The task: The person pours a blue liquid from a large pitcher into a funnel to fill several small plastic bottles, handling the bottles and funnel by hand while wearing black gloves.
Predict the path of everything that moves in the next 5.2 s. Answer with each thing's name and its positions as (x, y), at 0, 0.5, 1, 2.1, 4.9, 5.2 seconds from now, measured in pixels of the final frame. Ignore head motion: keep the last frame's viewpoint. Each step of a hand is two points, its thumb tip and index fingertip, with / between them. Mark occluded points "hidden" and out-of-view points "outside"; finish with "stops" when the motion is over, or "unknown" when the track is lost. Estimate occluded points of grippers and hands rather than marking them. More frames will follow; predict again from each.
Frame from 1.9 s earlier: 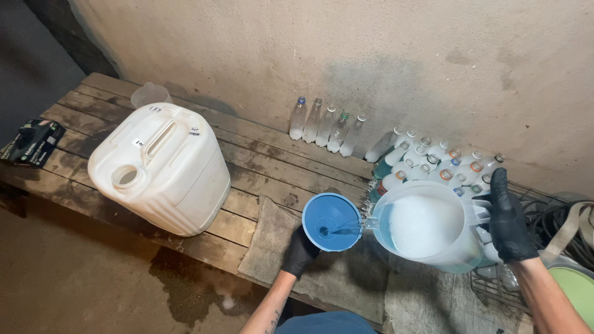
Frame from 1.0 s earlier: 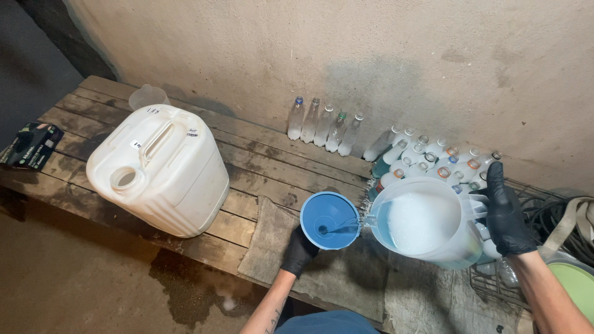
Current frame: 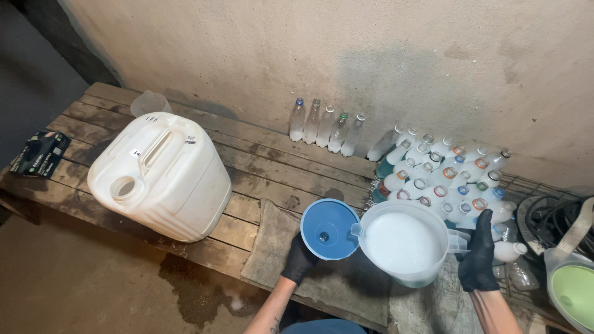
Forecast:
large translucent pitcher: (406, 242) (409, 243) (407, 242) (370, 279) (362, 278) (362, 278)
small plastic bottle with white neck ring: (384, 144) (384, 144) (384, 144) (384, 144) (376, 148) (348, 189)
left hand: (325, 242)/(323, 236) (326, 243)/(323, 233) (326, 244)/(323, 231) (323, 246)/(319, 231) (376, 148)/(373, 141) (353, 186)/(342, 169)
right hand: (490, 211)/(463, 207) (475, 195)/(442, 220) (484, 201)/(446, 205) (435, 280)/(401, 278) unknown

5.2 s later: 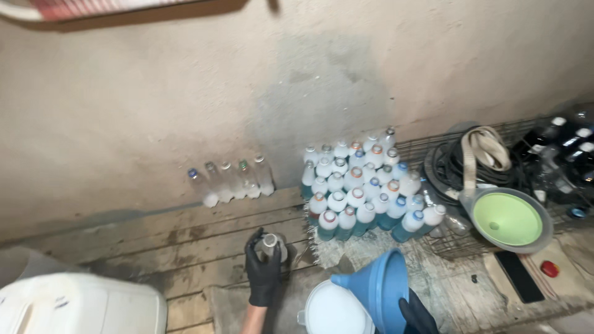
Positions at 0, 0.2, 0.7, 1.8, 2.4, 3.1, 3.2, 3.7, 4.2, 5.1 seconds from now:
large translucent pitcher: (334, 311) (334, 311) (334, 311) (340, 312) (360, 300) (336, 265) (335, 261) (331, 256) (331, 259) (332, 263)
blue plastic funnel: hidden (339, 281) (294, 293) (262, 287) (270, 284) stops
small plastic bottle with white neck ring: (272, 248) (272, 288) (261, 323) hidden hidden hidden hidden hidden hidden hidden
left hand: (274, 243)/(256, 232) (282, 284)/(264, 272) (277, 316)/(258, 302) (274, 312)/(263, 299) (272, 307)/(269, 303) (278, 310)/(272, 304) (279, 309)/(271, 300) (274, 306)/(269, 300) (274, 306)/(267, 297) (273, 306)/(266, 297)

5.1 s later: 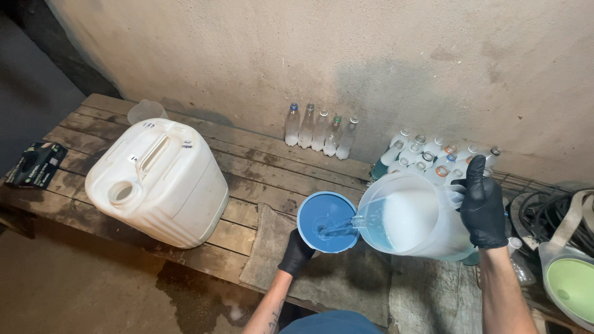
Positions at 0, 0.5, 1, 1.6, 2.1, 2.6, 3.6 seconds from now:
large translucent pitcher: (411, 215) (412, 214) (414, 213) (414, 212) (411, 213) (408, 224) (377, 280)
left hand: (323, 238)/(320, 229) (323, 236)/(320, 229) (323, 238)/(319, 229) (322, 236)/(319, 229) (321, 236)/(319, 230) (321, 238)/(320, 229) (320, 252)/(317, 236)
right hand: (481, 157)/(455, 196) (481, 157)/(452, 195) (483, 155)/(454, 194) (476, 155)/(450, 191) (471, 154)/(450, 197) (498, 198)/(463, 202) (428, 266)/(409, 273)

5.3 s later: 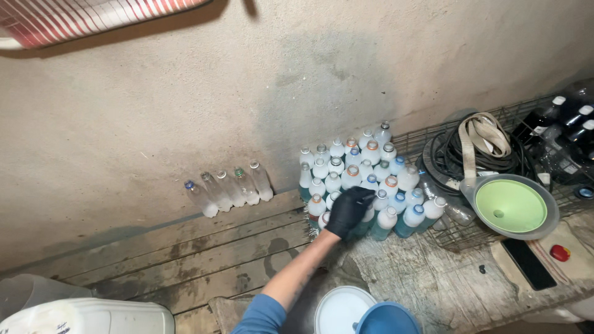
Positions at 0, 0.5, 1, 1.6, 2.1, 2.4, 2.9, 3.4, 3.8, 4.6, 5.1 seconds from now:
large translucent pitcher: (342, 313) (342, 313) (342, 313) (342, 313) (342, 313) (342, 313) (347, 317) (334, 272) (329, 266) (321, 265) (319, 265)
blue plastic funnel: hidden hidden (351, 298) (298, 298) (255, 300) (245, 294) (257, 292) (274, 287) stops
small plastic bottle with white neck ring: (261, 182) (262, 183) (262, 235) (262, 317) hidden hidden hidden hidden hidden hidden hidden
left hand: (372, 201)/(373, 191) (265, 180)/(253, 164) (257, 235)/(245, 227) (268, 317)/(252, 307) (265, 317)/(253, 305) (256, 316)/(254, 319) (263, 312)/(259, 309) (274, 305)/(273, 302) (274, 304)/(273, 302) (272, 303)/(269, 297) (273, 307)/(268, 303)

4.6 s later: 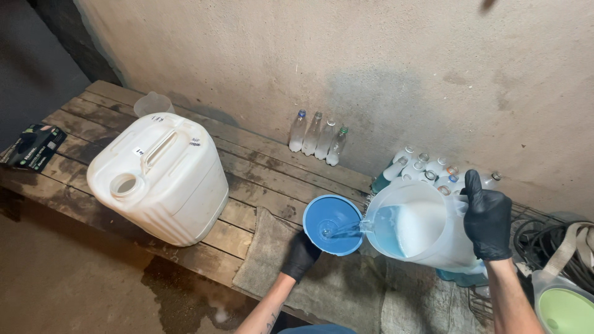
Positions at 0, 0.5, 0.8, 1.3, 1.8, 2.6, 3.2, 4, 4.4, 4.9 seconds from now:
large translucent pitcher: (420, 225) (419, 225) (419, 226) (419, 225) (419, 224) (418, 224) (413, 228) (370, 283) stops
blue plastic funnel: (333, 225) (332, 225) (332, 226) (331, 225) (331, 224) (329, 224) (327, 227) (325, 231) (333, 245) (341, 246)
left hand: (324, 238)/(324, 233) (324, 241)/(322, 236) (322, 240)/(322, 236) (321, 239)/(321, 235) (322, 240)/(321, 234) (321, 240)/(321, 237) (317, 243)/(318, 240) (317, 249)/(319, 247) (324, 261)/(324, 253) (323, 259)/(326, 254)
right hand: (470, 174)/(458, 203) (468, 172)/(459, 203) (467, 170)/(462, 208) (468, 168)/(461, 204) (468, 167)/(459, 198) (464, 167)/(456, 201) (476, 182)/(456, 208) (418, 294)/(414, 301) (423, 291)/(401, 292) (374, 257)/(373, 242)

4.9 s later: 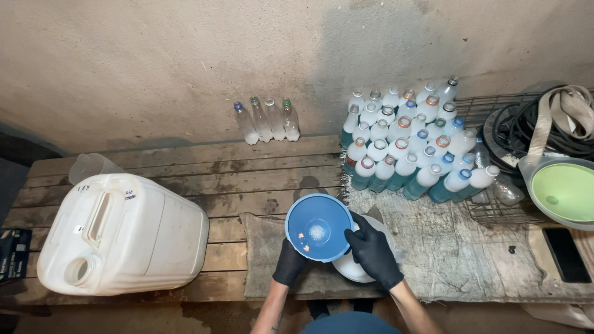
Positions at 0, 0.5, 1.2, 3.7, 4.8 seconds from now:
blue plastic funnel: (319, 227) (389, 243) (414, 274) hidden (291, 221)
small plastic bottle with white neck ring: hidden (318, 236) (378, 197) (401, 182) (401, 182)
small plastic bottle with green neck ring: (291, 121) (291, 121) (291, 121) (288, 174) hidden
left hand: (312, 243)/(313, 237) (323, 246)/(321, 224) (379, 196)/(382, 186) (291, 172)/(281, 156) (301, 224)/(294, 212)
right hand: (346, 232)/(343, 214) (415, 258)/(414, 243) (436, 292)/(442, 268) unknown

